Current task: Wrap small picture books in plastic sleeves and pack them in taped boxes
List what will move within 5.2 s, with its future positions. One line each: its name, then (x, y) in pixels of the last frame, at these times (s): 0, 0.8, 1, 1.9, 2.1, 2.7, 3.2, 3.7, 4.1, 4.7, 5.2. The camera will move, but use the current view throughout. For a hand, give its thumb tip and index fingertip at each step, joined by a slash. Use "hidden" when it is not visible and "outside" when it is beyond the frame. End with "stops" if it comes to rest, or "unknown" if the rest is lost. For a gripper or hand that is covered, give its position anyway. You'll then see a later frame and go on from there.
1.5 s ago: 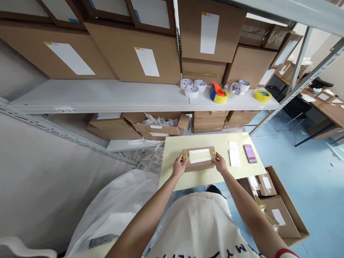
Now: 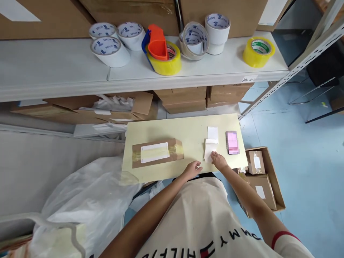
white adhesive shipping label: (210, 150) (197, 136) (198, 141) (192, 141) (186, 139) (175, 157) (115, 198) (87, 217) (110, 211) (148, 184) (157, 144)
label backing paper: hidden hidden hidden hidden hidden hidden hidden hidden hidden (145, 161) (91, 161)
left hand: (203, 167)/(202, 165) (190, 135)/(190, 134) (195, 141)/(197, 133) (195, 133)/(195, 136) (189, 128)/(188, 131) (169, 162)/(175, 156) (135, 193)/(148, 183) (123, 208)/(138, 198) (143, 194)/(150, 191) (146, 178)/(147, 182) (74, 159)/(74, 162)
right hand: (214, 161)/(209, 157) (207, 144)/(206, 144) (203, 144)/(202, 147) (209, 149)/(207, 144) (211, 147)/(213, 139) (188, 155)/(196, 146) (147, 189)/(146, 180) (133, 202)/(140, 188) (145, 196)/(152, 186) (176, 167)/(180, 168) (175, 152)/(180, 156)

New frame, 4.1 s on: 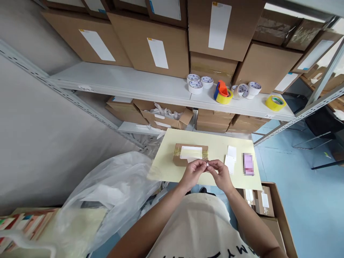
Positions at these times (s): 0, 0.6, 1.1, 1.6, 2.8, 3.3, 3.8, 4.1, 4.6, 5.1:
white adhesive shipping label: (200, 162) (212, 158) (211, 141) (198, 151) (191, 159) (191, 154) stops
label backing paper: hidden (202, 148) (163, 143) hidden hidden hidden hidden hidden hidden hidden
left hand: (208, 164)/(206, 167) (202, 159)/(200, 164) (155, 139)/(154, 140) (164, 114)/(165, 113) (183, 159)/(182, 164) (182, 155)/(178, 151) (182, 153)/(176, 147) (181, 153)/(176, 146) (186, 164)/(191, 153) (178, 170)/(185, 160)
right hand: (207, 167)/(207, 165) (222, 156)/(222, 161) (220, 148)/(221, 153) (205, 154)/(206, 159) (201, 160)/(201, 161) (199, 154)/(198, 153) (198, 156)/(198, 154) (197, 157)/(199, 155) (190, 166)/(195, 153) (193, 169)/(194, 158)

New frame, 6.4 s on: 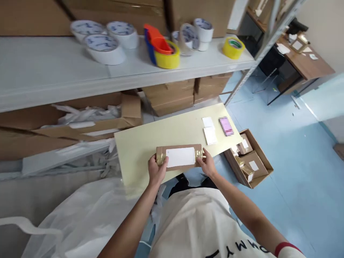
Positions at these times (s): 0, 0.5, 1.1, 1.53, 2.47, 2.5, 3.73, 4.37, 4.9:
small taped cardboard box: (180, 157) (227, 161) (245, 164) (244, 151) stops
white adhesive shipping label: (180, 157) (228, 161) (247, 164) (242, 152) stops
right hand: (199, 157)/(203, 148) (265, 170)/(266, 166) (271, 172)/(278, 172) (250, 161)/(252, 156) (203, 208)/(200, 203) (200, 215)/(197, 208) outside outside outside

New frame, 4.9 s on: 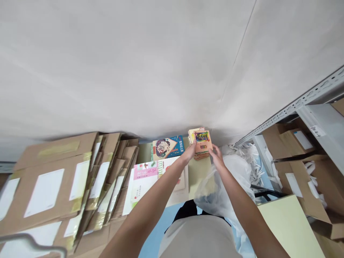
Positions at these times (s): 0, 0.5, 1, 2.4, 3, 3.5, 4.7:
small peach picture book: (203, 141) (209, 141) (207, 143) outside outside outside outside
right hand: (209, 149)/(210, 145) (207, 152)/(204, 148) (212, 151)/(213, 145) outside outside outside outside

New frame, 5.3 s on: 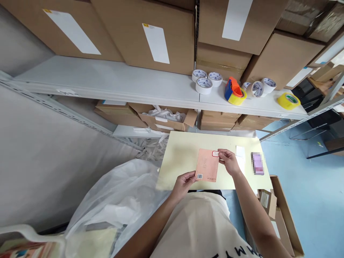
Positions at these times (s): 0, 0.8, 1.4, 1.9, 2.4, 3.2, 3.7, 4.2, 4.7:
small peach picture book: (207, 166) (212, 175) (215, 173) (216, 165) (203, 162) (176, 155) (178, 146) stops
left hand: (198, 177)/(201, 172) (203, 182)/(206, 178) (206, 177)/(206, 176) (208, 173)/(207, 170) (195, 169)/(192, 166) (171, 165)/(170, 161) (174, 157)/(173, 151) (177, 158)/(175, 150) (176, 161)/(170, 153)
right hand: (219, 153)/(218, 151) (217, 163)/(216, 158) (219, 161)/(219, 161) (226, 171)/(222, 162) (212, 170)/(209, 163) (182, 165)/(184, 158) (183, 159)/(184, 149) (183, 158)/(185, 149) (181, 166)/(188, 152)

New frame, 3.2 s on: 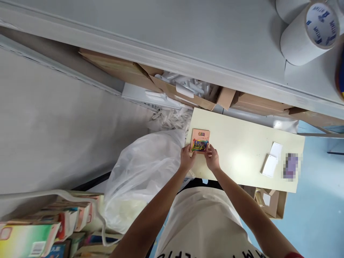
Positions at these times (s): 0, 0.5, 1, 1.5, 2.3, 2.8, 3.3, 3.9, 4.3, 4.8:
small peach picture book: (200, 141) (204, 130) (204, 129) stops
left hand: (194, 151)/(193, 145) (198, 141)/(196, 134) (200, 143)/(198, 132) (200, 147)/(193, 136) (206, 195)/(202, 183) (194, 248)/(188, 235) outside outside outside/(166, 254) (310, 145)/(303, 133)
right hand: (206, 153)/(208, 144) (206, 145)/(209, 134) (206, 144)/(210, 132) (204, 154)/(214, 138) (226, 190)/(223, 182) (203, 236)/(200, 222) outside outside (211, 251)/(209, 227) outside

